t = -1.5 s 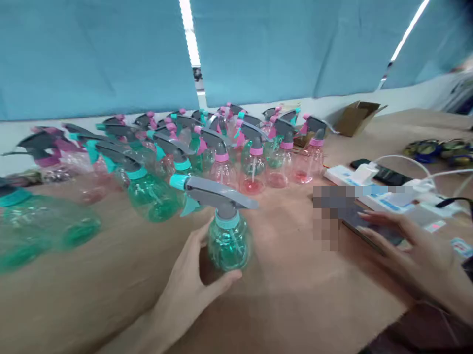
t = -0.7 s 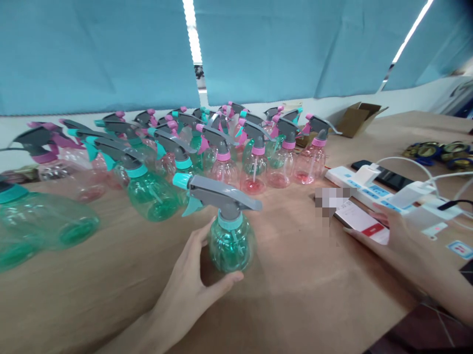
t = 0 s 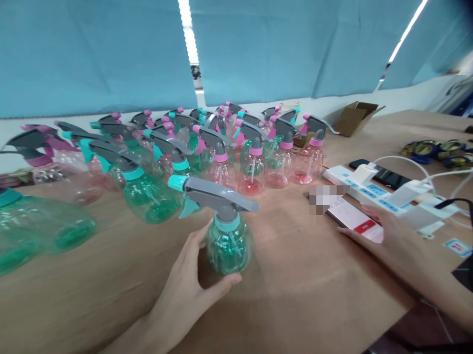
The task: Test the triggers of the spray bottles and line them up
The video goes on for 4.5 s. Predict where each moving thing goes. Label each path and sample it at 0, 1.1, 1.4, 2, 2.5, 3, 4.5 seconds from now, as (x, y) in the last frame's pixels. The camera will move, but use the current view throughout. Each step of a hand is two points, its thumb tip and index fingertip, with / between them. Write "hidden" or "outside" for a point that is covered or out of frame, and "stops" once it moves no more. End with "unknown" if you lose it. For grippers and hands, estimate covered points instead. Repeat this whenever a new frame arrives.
green spray bottle with grey and teal trigger head: (228, 232) (237, 234) (231, 241) (212, 240) (211, 237) (212, 233) hidden
left hand: (232, 268)/(214, 220) (242, 266)/(223, 218) (243, 271)/(224, 220) (207, 289)/(199, 236) (204, 281)/(199, 242) stops
right hand: (346, 227)/(363, 207) (234, 256)/(222, 179) (201, 239)/(191, 201) (188, 228)/(188, 209) (190, 222)/(192, 219) (192, 217)/(198, 221) unknown

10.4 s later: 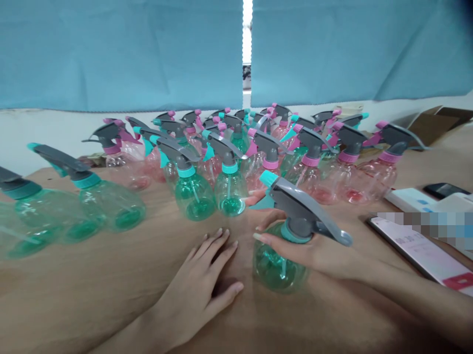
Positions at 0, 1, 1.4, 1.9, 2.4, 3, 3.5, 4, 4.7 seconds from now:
right hand: (259, 234)/(258, 229) (266, 228)/(249, 212) (263, 232)/(250, 190) (261, 229)/(252, 208) (259, 226)/(256, 222) (261, 227)/(259, 221) (275, 223)/(265, 227) (268, 220)/(253, 224) (263, 222)/(259, 222)

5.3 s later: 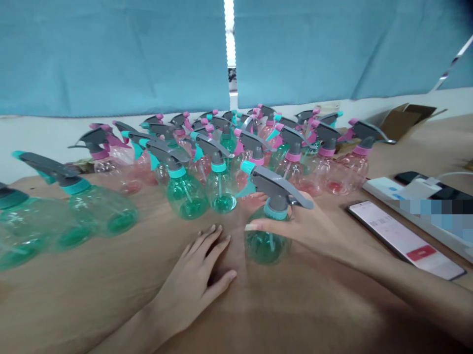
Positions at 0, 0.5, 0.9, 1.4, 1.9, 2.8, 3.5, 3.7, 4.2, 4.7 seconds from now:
green spray bottle with grey and teal trigger head: (271, 221) (259, 233) (172, 237) (142, 209) (145, 202) (143, 195) stops
green spray bottle with grey and teal trigger head: (183, 185) (183, 185) (183, 185) (183, 185) (183, 185) (183, 193) (205, 253) (230, 262) (285, 256) (293, 227)
left hand: (232, 271)/(230, 240) (232, 278)/(228, 245) (157, 316)/(159, 277) (131, 321)/(138, 288) (139, 317)/(147, 285) (105, 307)/(117, 278) (217, 298)/(199, 238) (245, 311)/(227, 242) (297, 316)/(276, 230) (232, 268)/(228, 228)
right hand: (248, 226)/(261, 209) (260, 259)/(261, 226) (161, 267)/(175, 221) (128, 224)/(144, 197) (136, 213)/(146, 188) (166, 203)/(192, 184) (184, 297)/(211, 242) (212, 290)/(219, 237) (257, 240)/(251, 221) (279, 198)/(279, 203)

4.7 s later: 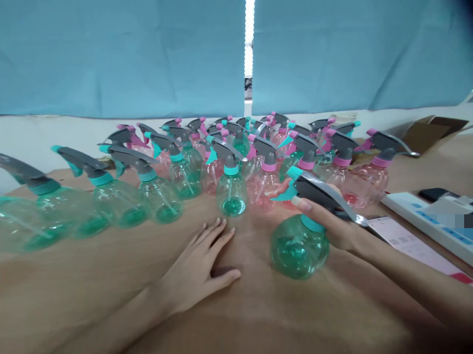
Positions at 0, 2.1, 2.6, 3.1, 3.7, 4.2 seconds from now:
green spray bottle with grey and teal trigger head: (305, 234) hidden (304, 224) (302, 219) stops

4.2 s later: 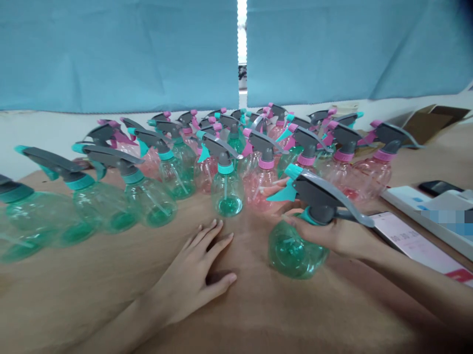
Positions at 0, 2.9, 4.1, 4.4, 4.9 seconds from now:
right hand: (283, 218)/(279, 207) (288, 220)/(285, 215) (289, 221)/(300, 226) (287, 222)/(290, 222) (289, 221)/(287, 218)

